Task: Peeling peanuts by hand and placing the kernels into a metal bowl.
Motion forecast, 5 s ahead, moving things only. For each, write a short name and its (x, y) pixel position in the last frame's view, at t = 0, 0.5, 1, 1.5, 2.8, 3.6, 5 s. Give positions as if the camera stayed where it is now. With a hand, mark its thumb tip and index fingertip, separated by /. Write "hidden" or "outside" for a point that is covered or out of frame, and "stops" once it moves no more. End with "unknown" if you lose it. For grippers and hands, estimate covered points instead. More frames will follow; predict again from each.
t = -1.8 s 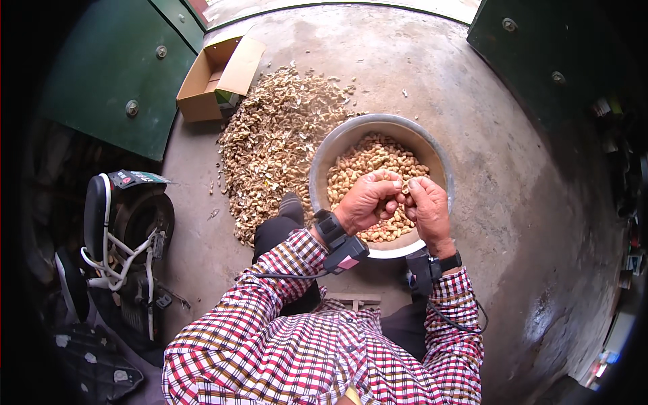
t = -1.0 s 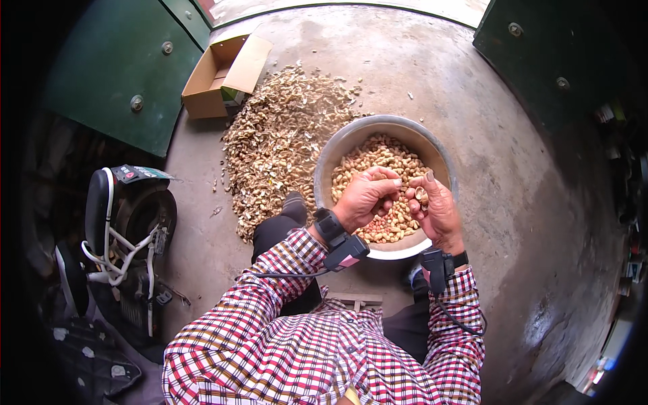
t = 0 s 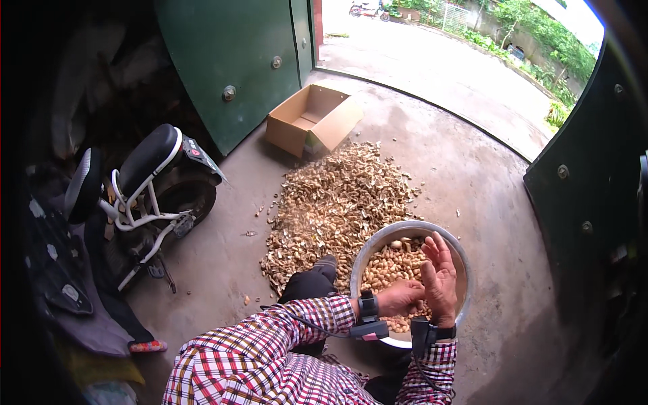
peanut pod: hidden (419, 293) (427, 294) (441, 287) hidden hidden hidden
left hand: (431, 290)/(429, 295) (428, 266)/(432, 288) (435, 269)/(440, 297) (433, 273)/(441, 292) (438, 294)/(439, 299) (435, 294)/(435, 297) (440, 289)/(442, 294)
right hand: (430, 259)/(437, 238) (426, 290)/(423, 277) (430, 292)/(426, 288) (449, 287)/(441, 281) (443, 294)/(436, 276) (414, 301)/(434, 270) (448, 282)/(428, 273)

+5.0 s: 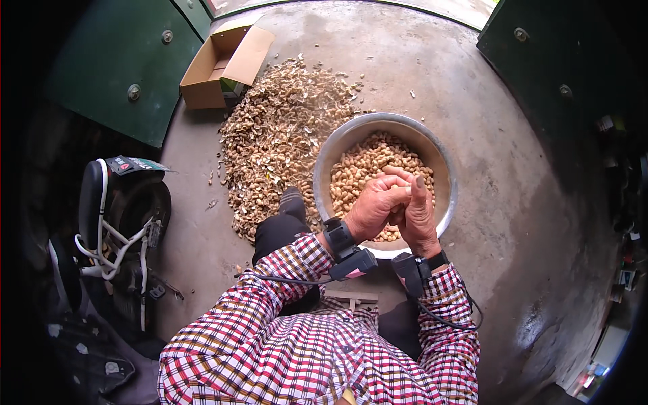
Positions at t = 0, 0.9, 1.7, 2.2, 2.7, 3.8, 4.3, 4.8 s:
right hand: (414, 177)/(390, 172) (422, 177)/(389, 172) (397, 199)/(393, 164) (394, 193)/(390, 170) (393, 189)/(389, 181) (423, 183)/(417, 195) (418, 177)/(409, 191) (420, 180)/(410, 194)

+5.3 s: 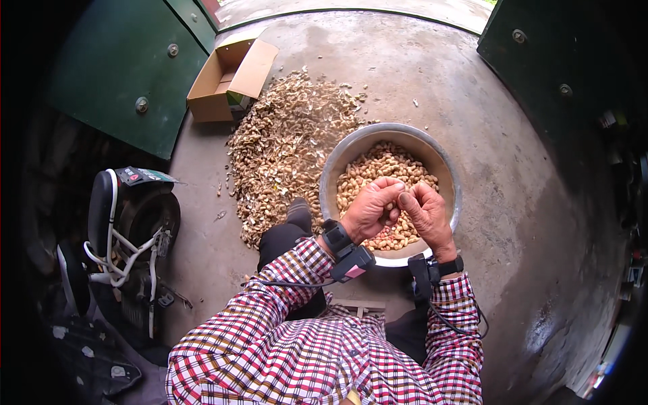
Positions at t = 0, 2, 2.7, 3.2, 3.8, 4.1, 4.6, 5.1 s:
peanut pod: hidden hidden hidden (391, 211) (393, 210) (411, 194) (405, 195) (409, 200)
left hand: (400, 187)/(403, 187) (395, 200)/(395, 205) (392, 197)/(394, 201) (398, 192)/(402, 206) (396, 188)/(406, 201) (397, 188)/(404, 201) (402, 195)/(403, 198) (407, 206)/(408, 209)
right hand: (405, 195)/(407, 203) (396, 213)/(398, 217) (404, 198)/(406, 206) (418, 195)/(417, 204) (394, 213)/(399, 210) (415, 197)/(416, 194) (413, 199)/(408, 195) (415, 195)/(411, 199)

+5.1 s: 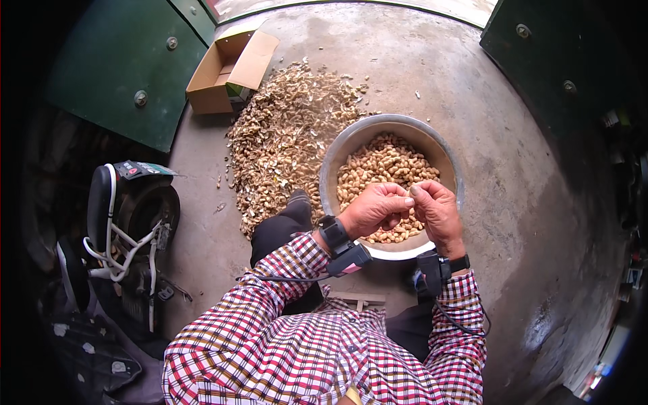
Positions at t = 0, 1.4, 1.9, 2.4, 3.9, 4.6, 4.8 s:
peanut pod: (410, 193) (399, 203) (401, 206) (414, 196) (409, 190) (405, 191) (417, 192)
left hand: (408, 199)/(409, 203) (397, 209)/(399, 203) (399, 210)/(400, 207) (401, 198)/(401, 200) (399, 187)/(401, 194) (399, 185)/(399, 191) (395, 178)/(394, 185)
right hand: (417, 188)/(413, 192) (400, 203)/(393, 197) (404, 207)/(393, 199) (420, 184)/(417, 200) (417, 183)/(415, 197) (410, 184)/(407, 192) (423, 180)/(419, 190)

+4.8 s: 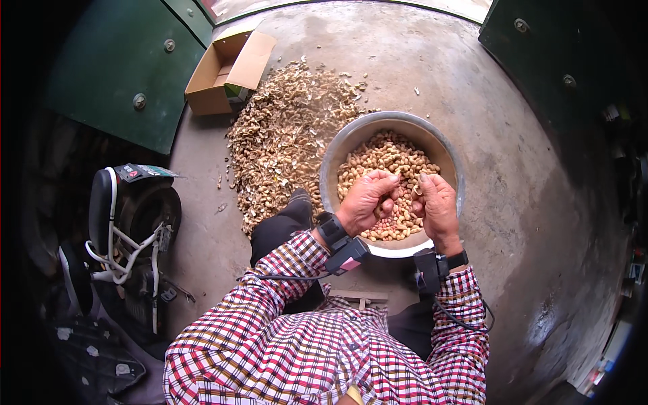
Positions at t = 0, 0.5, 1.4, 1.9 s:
peanut pod: hidden hidden (388, 205) (405, 194)
left hand: (395, 175)/(394, 181) (395, 179)/(396, 185) (391, 177)/(401, 193) (401, 187)/(403, 200)
right hand: (423, 176)/(419, 186) (418, 177)/(413, 179) (392, 206)/(392, 201) (410, 199)/(406, 197)

